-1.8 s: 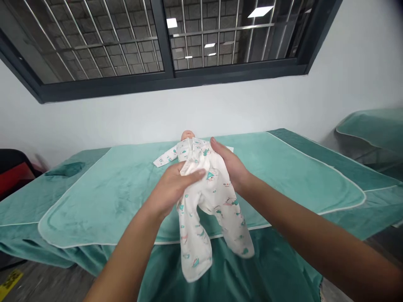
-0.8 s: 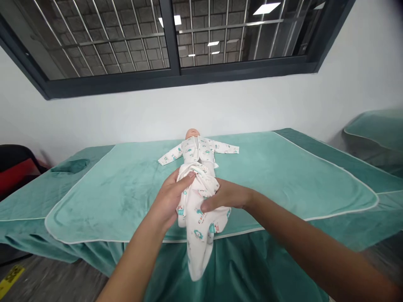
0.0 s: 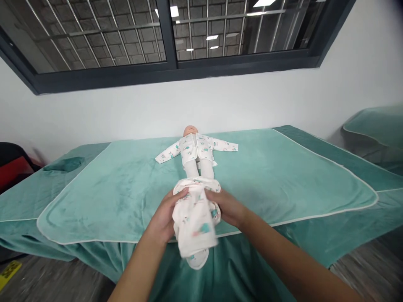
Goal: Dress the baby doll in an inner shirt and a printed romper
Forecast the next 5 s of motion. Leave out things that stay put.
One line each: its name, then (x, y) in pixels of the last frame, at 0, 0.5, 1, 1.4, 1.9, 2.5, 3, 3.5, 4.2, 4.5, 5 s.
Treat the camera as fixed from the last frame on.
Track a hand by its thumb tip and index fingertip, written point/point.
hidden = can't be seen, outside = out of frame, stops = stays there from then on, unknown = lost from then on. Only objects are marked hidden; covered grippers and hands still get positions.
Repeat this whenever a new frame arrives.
white printed baby pants: (196, 218) (200, 234) (205, 225) (204, 200) (208, 189) (209, 178) (202, 180) (201, 175) (202, 177) (203, 175) (203, 167)
left hand: (194, 190)/(197, 186) (198, 209)/(196, 199) (213, 211)/(213, 200) (212, 184)/(209, 182) (212, 179)/(216, 172) (203, 163)/(204, 161) (196, 163)/(198, 163) (201, 161)/(200, 159) (202, 165)/(200, 166) (197, 155)/(195, 156) (197, 161)/(197, 163)
right hand: (203, 193)/(193, 187) (203, 233)/(193, 228) (219, 201)/(210, 199) (216, 186)/(214, 180) (220, 174)/(217, 168) (221, 166)/(219, 165) (220, 168)/(218, 163) (199, 157)/(199, 157) (203, 163)/(200, 159) (200, 166)/(195, 165) (197, 160)/(195, 160)

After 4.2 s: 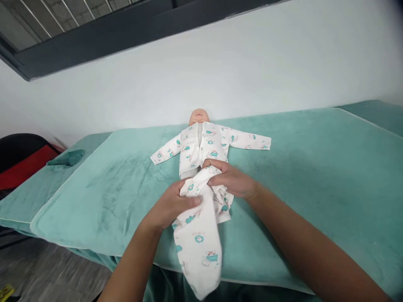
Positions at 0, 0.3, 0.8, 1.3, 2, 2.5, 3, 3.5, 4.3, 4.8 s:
white printed baby pants: (201, 218) (203, 213) (205, 197) (199, 211) (198, 236) (198, 220) (195, 207) (195, 207) (200, 204) (200, 204)
left hand: (204, 194)/(202, 188) (195, 173)/(196, 167) (194, 188)/(197, 183) (186, 201)/(187, 191) (181, 243)/(182, 237) (171, 211)/(175, 208) (176, 180)/(176, 176) (175, 204)/(173, 209) (168, 193)/(170, 194) (196, 168)/(196, 164)
right hand: (206, 186)/(202, 177) (201, 194)/(193, 186) (196, 180)/(194, 177) (193, 194)/(188, 191) (196, 212)/(197, 212) (195, 215)/(198, 204) (197, 204)/(188, 192) (194, 198)/(189, 190) (201, 172)/(201, 171) (207, 166)/(210, 172)

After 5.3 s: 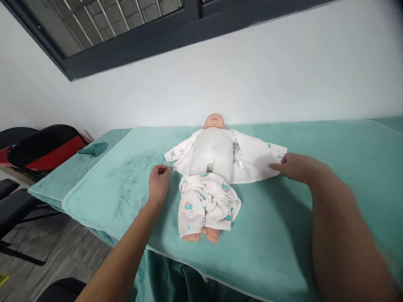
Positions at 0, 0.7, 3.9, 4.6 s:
white printed baby pants: (207, 203) (206, 217) (215, 180) (215, 183)
baby doll: (212, 161) (212, 161) (210, 152) (211, 155)
white printed long-sleeve baby shirt: (217, 154) (211, 136) stops
left hand: (171, 170)/(169, 169) (188, 209)/(190, 204) (194, 146)/(196, 151) (192, 145)/(194, 149)
right hand: (272, 164)/(285, 167) (225, 216)/(221, 203) (226, 142)/(226, 140) (228, 146)/(227, 142)

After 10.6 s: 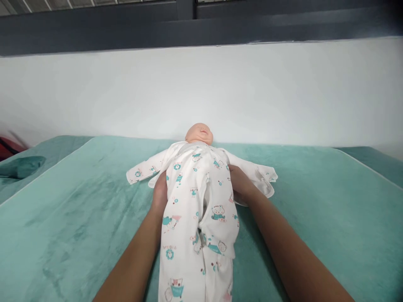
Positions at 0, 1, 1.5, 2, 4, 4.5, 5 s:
white printed baby pants: (199, 216) (200, 213) (199, 215) (200, 223) (207, 229) (208, 238) (214, 245)
white printed long-sleeve baby shirt: (201, 157) (201, 157) (201, 157) (201, 157) (201, 157) (201, 157) (208, 180)
left hand: (178, 169)/(177, 166) (181, 157)/(182, 157) (178, 154)/(178, 157) (172, 173)/(175, 170) (172, 202)/(169, 200) (178, 236)/(178, 231) (154, 204)/(148, 200)
right hand: (217, 174)/(213, 177) (221, 161)/(215, 157) (217, 155)/(217, 156) (225, 166)/(220, 161) (219, 216)/(214, 194) (243, 226)/(232, 232) (259, 184)/(263, 187)

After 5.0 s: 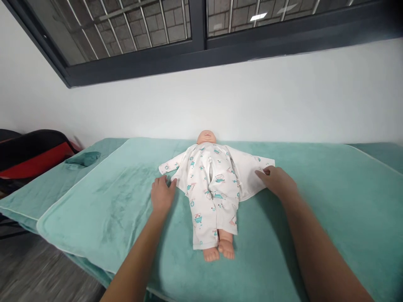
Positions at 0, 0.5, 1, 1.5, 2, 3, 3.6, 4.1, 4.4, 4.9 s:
white printed baby pants: (213, 195) (213, 195) (213, 195) (212, 211) (211, 215) (204, 226) (212, 215) (211, 219) (210, 222) (210, 225)
left hand: (175, 181)/(170, 180) (189, 165)/(189, 165) (204, 194)/(208, 195) (206, 261)/(200, 233) (207, 258)/(207, 243) (201, 271)/(204, 260) (231, 256)/(233, 250) (220, 256)/(224, 258) (215, 264)/(221, 267) (203, 265)/(204, 252)
right hand: (257, 170)/(263, 174) (233, 165)/(233, 165) (230, 169)/(231, 178) (216, 226)/(224, 234) (216, 250)/(210, 243) (246, 258)/(242, 242) (245, 264)/(246, 261) (239, 264)/(241, 261) (243, 268)/(245, 269) (239, 276)/(242, 280)

